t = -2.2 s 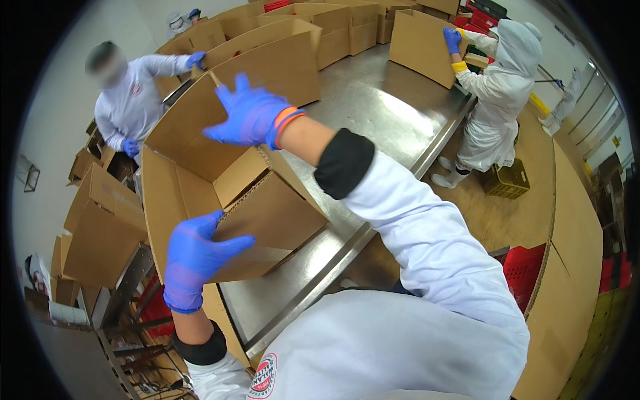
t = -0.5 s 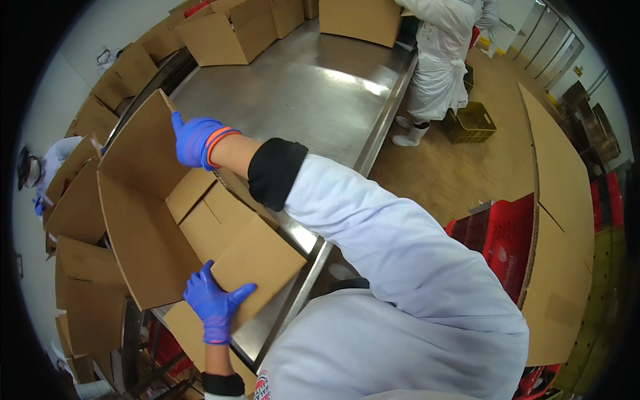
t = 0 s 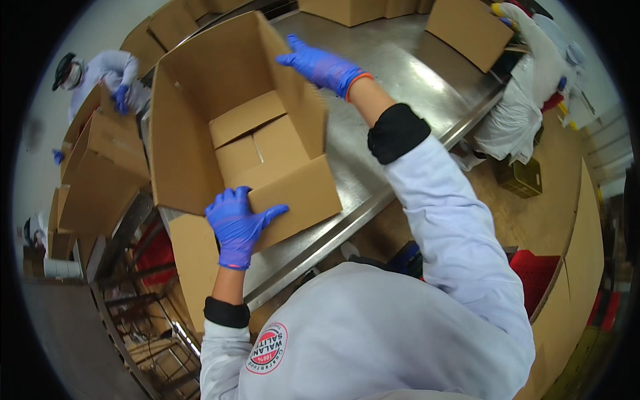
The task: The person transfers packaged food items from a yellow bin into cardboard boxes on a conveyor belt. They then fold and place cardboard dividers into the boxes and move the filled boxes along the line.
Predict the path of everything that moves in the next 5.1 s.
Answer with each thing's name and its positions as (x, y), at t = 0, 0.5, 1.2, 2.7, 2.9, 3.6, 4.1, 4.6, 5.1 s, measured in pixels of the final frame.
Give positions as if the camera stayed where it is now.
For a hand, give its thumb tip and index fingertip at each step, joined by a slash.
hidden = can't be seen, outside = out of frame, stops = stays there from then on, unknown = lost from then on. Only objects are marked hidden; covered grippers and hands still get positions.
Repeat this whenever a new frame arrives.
open cardboard box: (240, 135) (255, 133) stops
large flattened cardboard box: (572, 280) (572, 280) (560, 317) (167, 261) (161, 287) (184, 247) (183, 245) (155, 196) (95, 283)
small flat cardboard sheet: (195, 265) (195, 265) (195, 265) (195, 265) (195, 265) hidden hidden (199, 304) outside
left hand: (281, 209)/(247, 193) (289, 239)/(281, 203) (530, 349)/(532, 336) (130, 346)/(132, 332) (142, 375)/(141, 363) (179, 334)/(180, 339) (178, 338)/(182, 335) (208, 307)/(207, 305) outside
right hand: (275, 63)/(289, 40) (368, 155)/(364, 135) unknown

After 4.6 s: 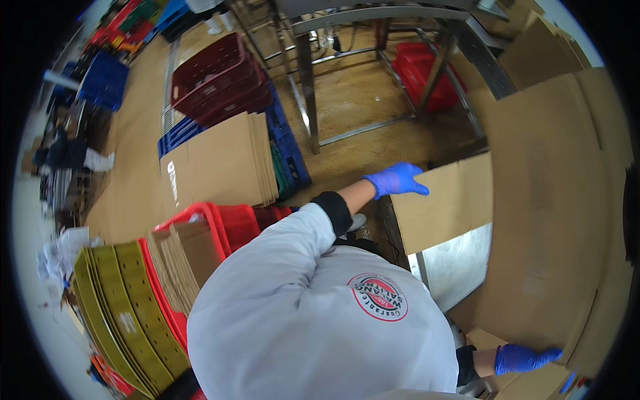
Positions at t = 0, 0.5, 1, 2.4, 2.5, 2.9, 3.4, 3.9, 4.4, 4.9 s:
large flattened cardboard box: (550, 220) (537, 85) outside (84, 279) (66, 282) (167, 173) stops
small flat cardboard sheet: (445, 203) (175, 135) (190, 153) (201, 170) (201, 170) hidden hidden hidden hidden hidden
left hand: (425, 192)/(420, 180) (219, 141)/(220, 137) (222, 148)/(228, 153) (146, 312)/(143, 324) (151, 328)/(154, 347) (268, 347)/(270, 354) (368, 367)/(361, 365) (409, 381)/(402, 382) outside outside
right hand: (557, 353)/(563, 340) (614, 289)/(621, 268) outside (99, 247)/(85, 254) (95, 251)/(83, 253) (163, 222)/(160, 237) (168, 320)/(178, 337) outside outside unknown

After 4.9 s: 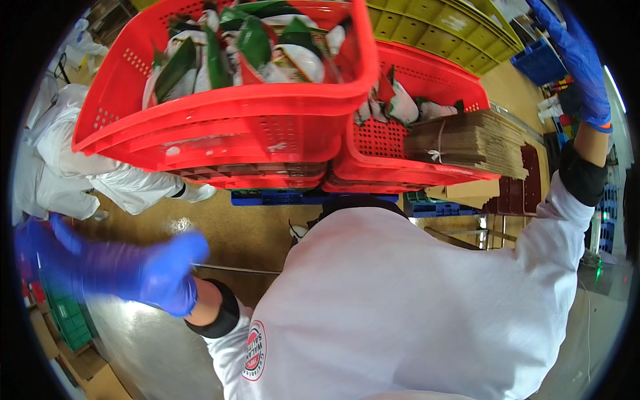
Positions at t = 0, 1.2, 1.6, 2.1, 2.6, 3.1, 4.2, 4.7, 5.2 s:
bundle of cardboard dividers: (468, 143) (466, 106) (461, 107) (552, 139) (482, 163) (482, 158) hidden hidden hidden
left hand: (163, 211)/(70, 202) (430, 68)/(432, 72) (421, 76)/(415, 73) (587, 116)/(572, 97) (535, 124)/(526, 115) (483, 149)/(482, 140) (379, 399)/outside (233, 365)/(202, 383) (151, 328)/(145, 328)

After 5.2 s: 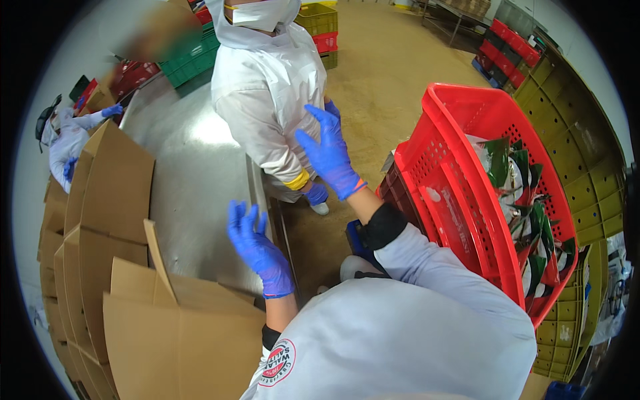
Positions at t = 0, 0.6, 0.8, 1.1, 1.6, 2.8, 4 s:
left hand: (244, 220)/(235, 205) (276, 117)/(287, 127) (321, 106)/(330, 110) (353, 90)/(360, 96) (342, 83)/(341, 88) (339, 40)/(338, 42) (359, 9)/(357, 10)
right hand: (303, 131)/(315, 105) (347, 72)/(355, 70) (377, 85)/(385, 83) (390, 155)/(392, 163) (403, 124)/(403, 130) (403, 33)/(402, 35) (388, 13)/(388, 16)

